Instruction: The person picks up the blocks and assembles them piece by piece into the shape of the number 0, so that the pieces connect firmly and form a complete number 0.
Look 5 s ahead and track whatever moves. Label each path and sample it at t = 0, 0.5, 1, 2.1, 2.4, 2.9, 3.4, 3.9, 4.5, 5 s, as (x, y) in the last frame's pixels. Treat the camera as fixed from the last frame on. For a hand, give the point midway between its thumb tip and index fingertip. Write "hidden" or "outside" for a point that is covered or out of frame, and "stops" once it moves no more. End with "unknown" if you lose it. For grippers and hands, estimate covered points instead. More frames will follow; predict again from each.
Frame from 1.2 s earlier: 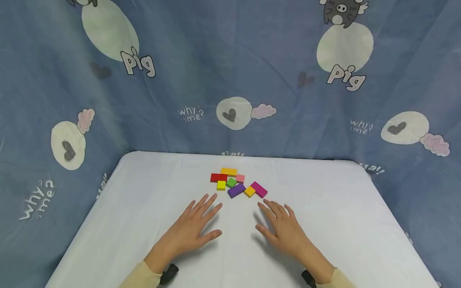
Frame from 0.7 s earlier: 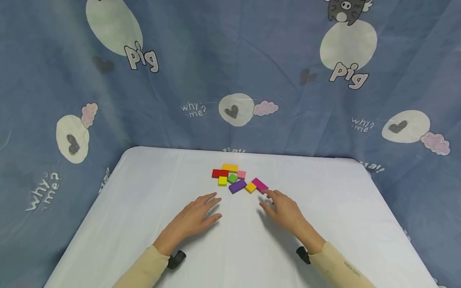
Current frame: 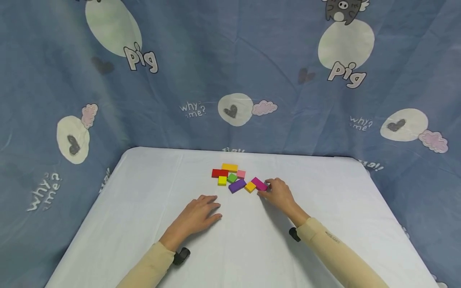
magenta rectangular block: (259, 185) (260, 185) (258, 190) (249, 210) (245, 215) (241, 226) (236, 235) (234, 248) stops
left hand: (213, 210) (214, 194) (216, 189) (214, 187) stops
right hand: (254, 188) (256, 189) (254, 194) (245, 212) (242, 218) (239, 227) (234, 236) (232, 248) (231, 252) (238, 234)

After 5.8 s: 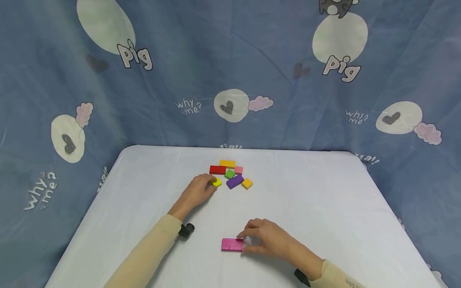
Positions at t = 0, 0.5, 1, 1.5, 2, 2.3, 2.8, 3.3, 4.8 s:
yellow square block: (217, 182) (217, 183) (215, 184) (214, 186) (213, 188) (213, 191) (215, 196) (214, 200) (217, 227)
left hand: (210, 184) (209, 184) (207, 185) (207, 187) (206, 189) (206, 192) (208, 198) (207, 202) (209, 228)

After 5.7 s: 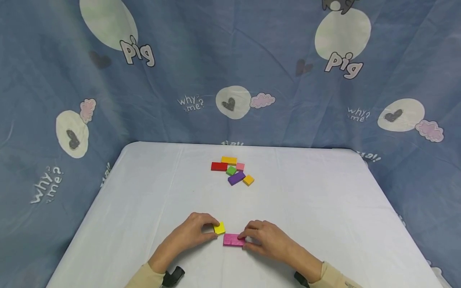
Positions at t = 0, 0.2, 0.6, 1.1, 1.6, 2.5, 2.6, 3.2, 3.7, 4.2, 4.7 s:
left hand: (212, 230) (212, 230) (212, 231) (211, 231) (210, 232) (217, 244) (218, 245) (220, 243) (214, 234) (213, 234) (219, 242)

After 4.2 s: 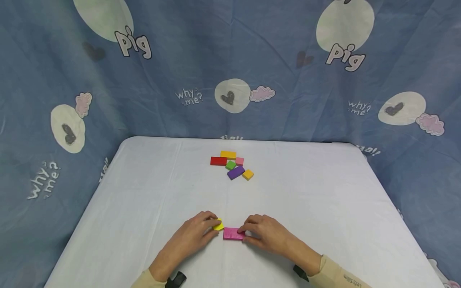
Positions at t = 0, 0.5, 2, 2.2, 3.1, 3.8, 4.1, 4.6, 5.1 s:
orange square block: (248, 174) (248, 174) (248, 174) (248, 174) (248, 176) (246, 185) (247, 193) (249, 203) (250, 211)
left hand: (213, 228) (219, 236) (217, 241) stops
right hand: (234, 236) (234, 236) (243, 179) (243, 175) (243, 176) (241, 186) (241, 194) (243, 204) (244, 212)

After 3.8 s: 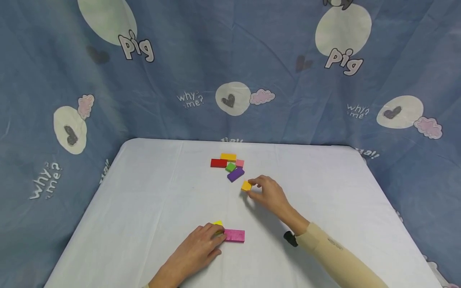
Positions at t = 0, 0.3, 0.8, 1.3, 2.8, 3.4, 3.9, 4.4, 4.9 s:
orange square block: (246, 186) (247, 194) (249, 205) (250, 213) (250, 225) stops
right hand: (241, 188) (241, 196) (243, 205) (245, 214) (243, 226) (242, 228) (243, 228) (236, 236) (233, 246)

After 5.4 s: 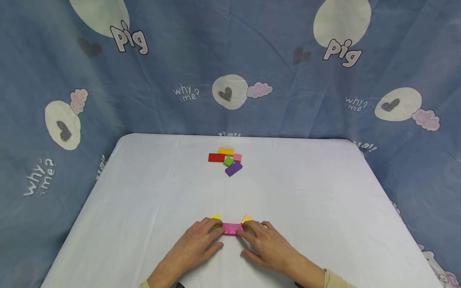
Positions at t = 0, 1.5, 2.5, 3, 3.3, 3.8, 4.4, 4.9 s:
red rectangular block: (216, 158) (216, 158) (216, 158) (218, 157) (217, 159) (215, 161) (211, 163) (210, 165)
left hand: (217, 236) (206, 186) (209, 162) (211, 159) (210, 160) stops

